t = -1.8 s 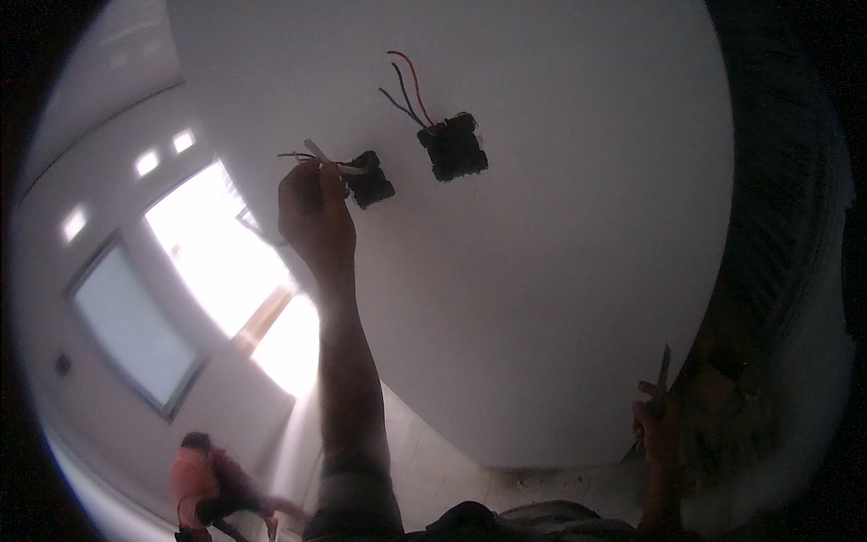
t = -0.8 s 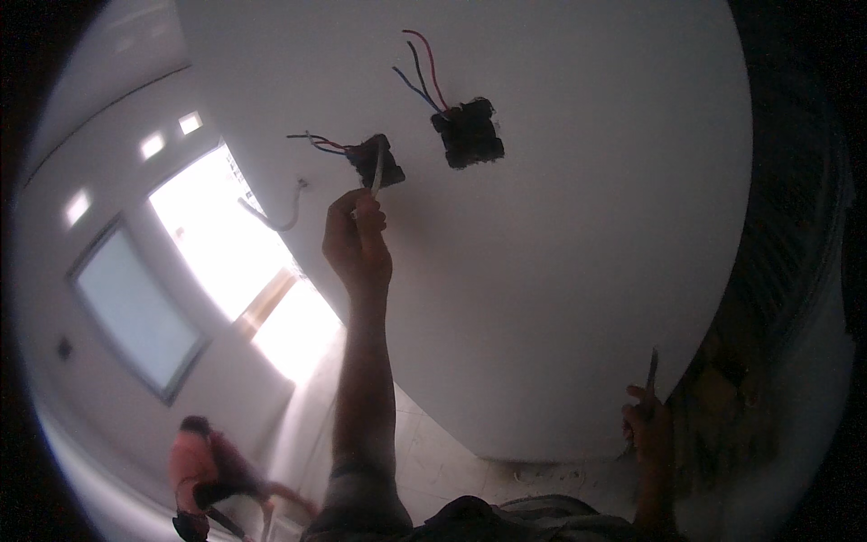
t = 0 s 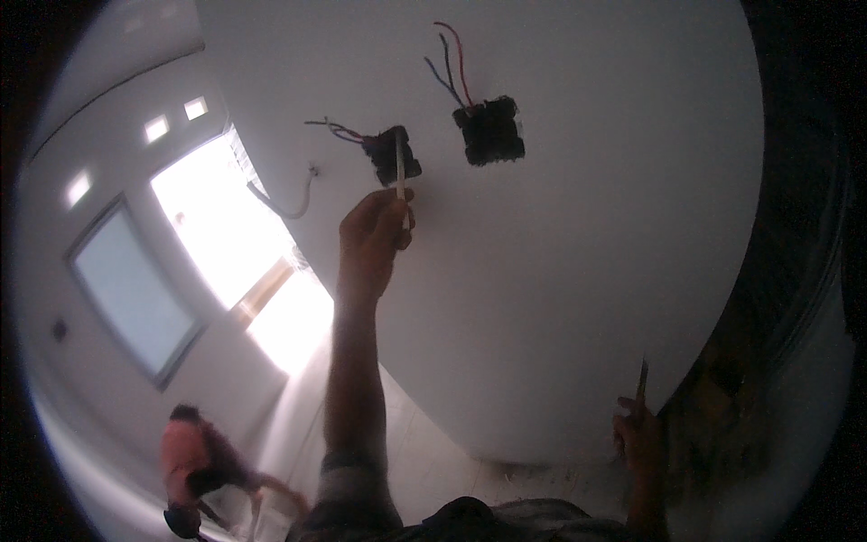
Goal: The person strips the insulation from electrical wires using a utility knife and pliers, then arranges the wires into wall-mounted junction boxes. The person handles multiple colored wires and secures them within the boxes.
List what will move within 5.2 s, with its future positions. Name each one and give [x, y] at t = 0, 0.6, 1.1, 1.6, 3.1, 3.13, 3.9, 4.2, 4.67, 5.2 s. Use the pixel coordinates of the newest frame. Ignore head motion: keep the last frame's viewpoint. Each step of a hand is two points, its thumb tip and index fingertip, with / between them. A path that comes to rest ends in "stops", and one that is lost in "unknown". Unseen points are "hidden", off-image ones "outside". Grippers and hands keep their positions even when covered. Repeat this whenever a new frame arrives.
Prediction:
utility knife: [639, 397] [634, 398] [625, 408] [626, 411] [612, 412] [611, 411] [490, 273] [463, 238] [489, 216] [503, 223]
white sheathed cable: [401, 182] [411, 171] [402, 179] [402, 186] [410, 176] [410, 179] [426, 181] [424, 182] [435, 173] [434, 164]
left hand: [398, 200]/[407, 195] [385, 174]/[394, 174] [410, 166]/[401, 159] [405, 173]/[402, 186] [412, 181]/[427, 207] [408, 185]/[426, 207] [420, 203]/[449, 216] [418, 203]/[444, 215] [435, 203]/[462, 209] [438, 199]/[470, 212]
right hand: [617, 420]/[622, 403] [614, 419]/[619, 403] [605, 429]/[610, 412] [606, 429]/[610, 412] [601, 415]/[614, 386] [600, 415]/[614, 384] [477, 276]/[492, 259] [419, 169]/[433, 163] [435, 136]/[458, 138] [448, 147]/[464, 136]

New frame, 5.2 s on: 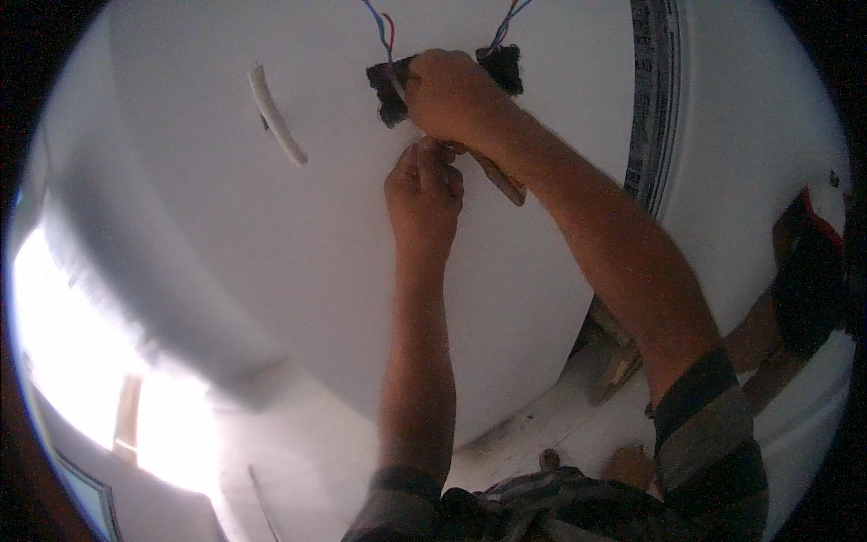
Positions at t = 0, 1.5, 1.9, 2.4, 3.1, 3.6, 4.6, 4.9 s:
utility knife: [481, 160] [469, 150] [465, 156] [468, 173] [476, 179] [484, 203] [457, 238] [442, 263]
white sheathed cable: [406, 106] [394, 133] [388, 125] [381, 129] [394, 105] [406, 124] [379, 139] [361, 153]
left hand: [427, 138]/[453, 152] [419, 165]/[438, 169] [413, 165]/[425, 163] [370, 171]/[380, 168] [363, 123]/[368, 103] [382, 113]/[402, 103] [362, 128]/[375, 114] [350, 163]/[367, 148]
right hand: [411, 90]/[422, 82] [390, 105]/[411, 123] [392, 108]/[408, 124] [392, 116]/[409, 136] [424, 126]/[436, 139] [437, 152]/[446, 150] [412, 196]/[421, 189] [399, 217]/[408, 216]

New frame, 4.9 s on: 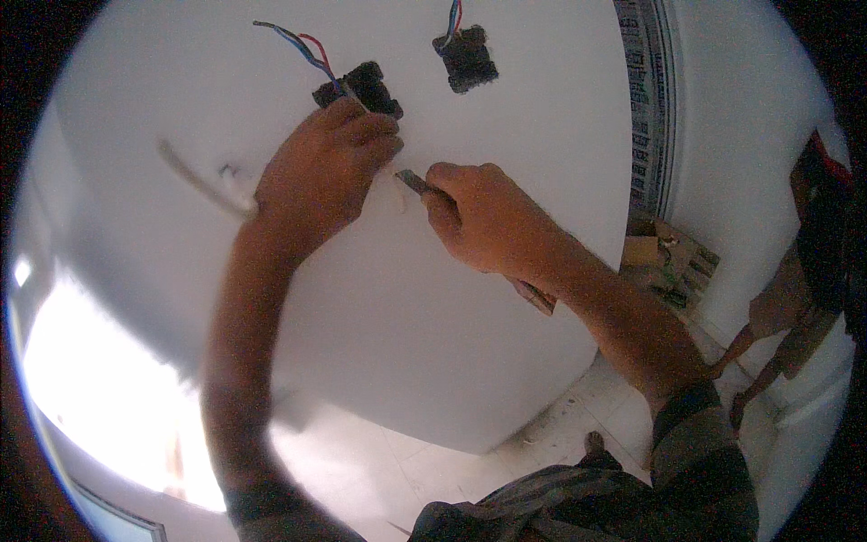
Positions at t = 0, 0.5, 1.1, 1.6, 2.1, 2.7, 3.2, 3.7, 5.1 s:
utility knife: [477, 241] [453, 238] [528, 190] [532, 198] [535, 170] [533, 154] [538, 161] [530, 163] [546, 241]
white sheathed cable: [382, 146] [364, 151] [428, 110] [431, 105] [438, 106] [448, 112] [446, 114] [442, 115] [436, 111]
left hand: [375, 156]/[389, 140] [364, 165]/[372, 147] [415, 117]/[434, 102] [428, 121]/[443, 105] [444, 125]/[455, 108] [453, 127]/[461, 113] [450, 131]/[462, 117] [453, 141]/[461, 124] [453, 141]/[455, 121]
right hand: [431, 202]/[438, 200] [407, 194]/[419, 189] [471, 148]/[476, 149] [479, 148]/[485, 150] [506, 145]/[504, 140] [503, 139]/[506, 141] [513, 149]/[514, 151] [515, 153]/[512, 151] [523, 239]/[528, 237]

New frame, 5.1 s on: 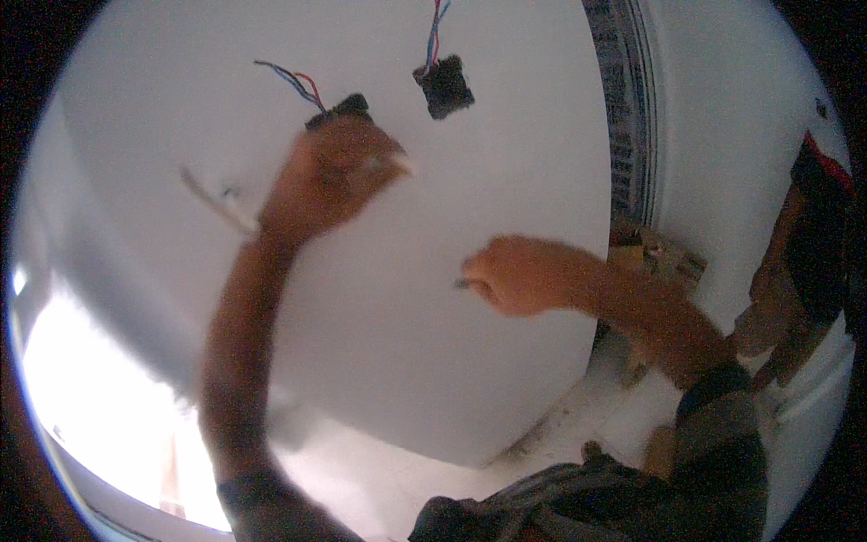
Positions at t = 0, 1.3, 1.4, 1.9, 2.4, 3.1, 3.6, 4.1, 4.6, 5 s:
utility knife: [508, 280] [466, 228] [461, 230] [459, 234] [454, 234] [462, 224] [458, 234] [465, 222] [461, 209] [456, 199]
white sheathed cable: [379, 152] [372, 164] [372, 166] [369, 169] [366, 170] [369, 165] [366, 167] [374, 166] [375, 163] [389, 155]
left hand: [395, 185]/[396, 163] [390, 225]/[385, 218] [389, 218]/[386, 222] [390, 208]/[386, 224] [395, 207]/[392, 221] [392, 209]/[390, 225] [389, 213]/[386, 231] [399, 212]/[392, 215] [381, 197]/[377, 195] [391, 179]/[395, 151]
right hand: [482, 281]/[488, 277] [420, 221]/[425, 226] [413, 223]/[420, 227] [407, 230]/[414, 226] [405, 226]/[413, 224] [410, 220]/[416, 223] [405, 227]/[416, 228] [415, 217]/[426, 221] [410, 197]/[407, 199] [397, 184]/[397, 190]

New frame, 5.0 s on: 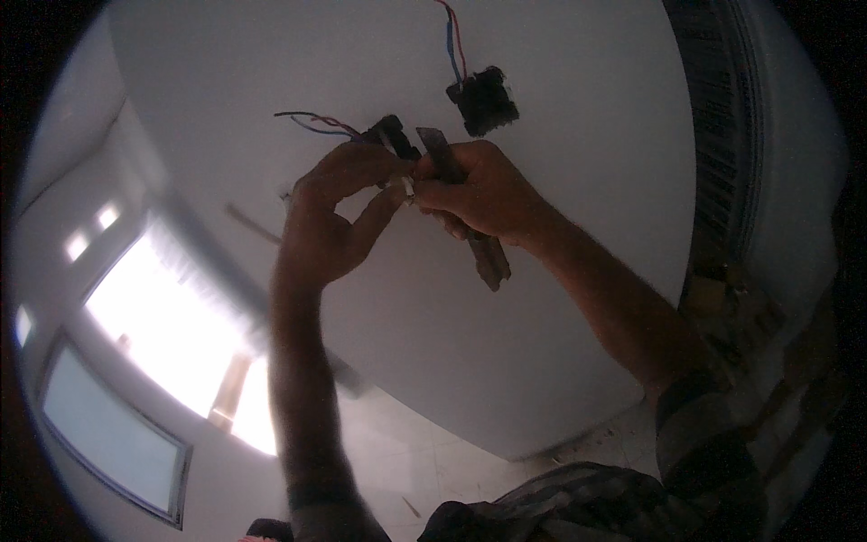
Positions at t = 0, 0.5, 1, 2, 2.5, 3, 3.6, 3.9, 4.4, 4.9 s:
utility knife: [465, 209] [459, 205] [465, 206] [441, 212] [463, 233] [476, 264] [410, 140] [402, 150] [558, 389] [588, 444]
white sheathed cable: [402, 171] [390, 165] [382, 150] [388, 145] [370, 135] [360, 144] [374, 107] [373, 111] [367, 106] [368, 100]
left hand: [400, 192]/[404, 169] [376, 151]/[382, 147] [335, 95]/[350, 111] [359, 117]/[369, 126] [316, 100]/[327, 109] [380, 178]/[369, 188] [386, 196]/[384, 181] [382, 210]/[386, 199] [393, 215]/[379, 197] [393, 230]/[380, 204]
right hand: [409, 195]/[415, 197] [405, 189]/[419, 195] [420, 202]/[433, 190] [388, 156]/[397, 156] [437, 223]/[427, 195] [424, 225]/[424, 207] [342, 125]/[364, 113] [333, 121]/[355, 121] [519, 332]/[518, 349] [569, 462]/[568, 421]

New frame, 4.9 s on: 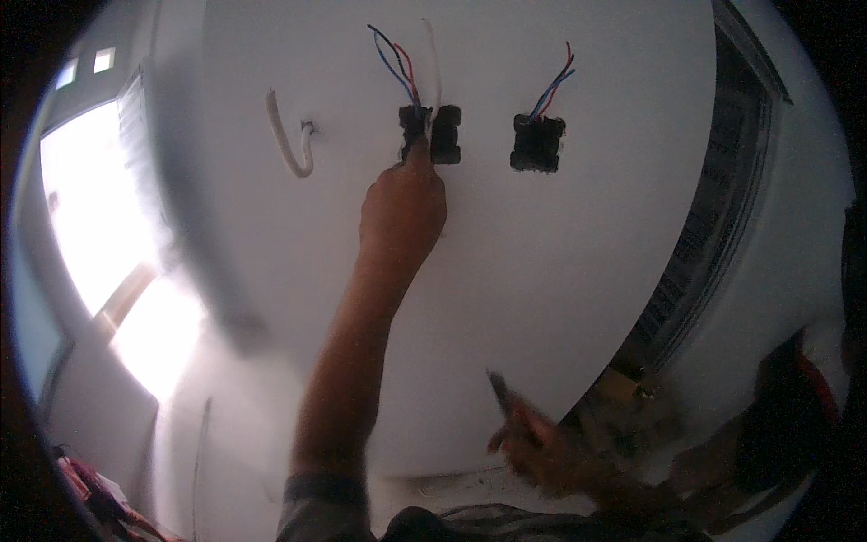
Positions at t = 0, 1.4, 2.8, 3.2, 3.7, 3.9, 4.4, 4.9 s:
utility knife: [526, 428] [511, 134] [481, 135] [458, 129] [429, 89] [417, 44] hidden hidden
white sheathed cable: [438, 75] [463, 65] [427, 76] [403, 72] [363, 41] [363, 41] outside [207, 50]
strip of white cable sheath: hidden hidden hidden hidden [372, 185] [306, 208] hidden hidden
left hand: [432, 176]/[426, 152] [437, 174]/[433, 155] [423, 177]/[419, 168] [399, 164]/[399, 164] [357, 157]/[358, 155] [318, 157]/[315, 166] unknown
right hand: [509, 440]/[505, 407] [520, 149]/[477, 120] [474, 147]/[461, 134] [433, 143]/[439, 131] [411, 100]/[399, 87] [414, 52]/[397, 35] unknown

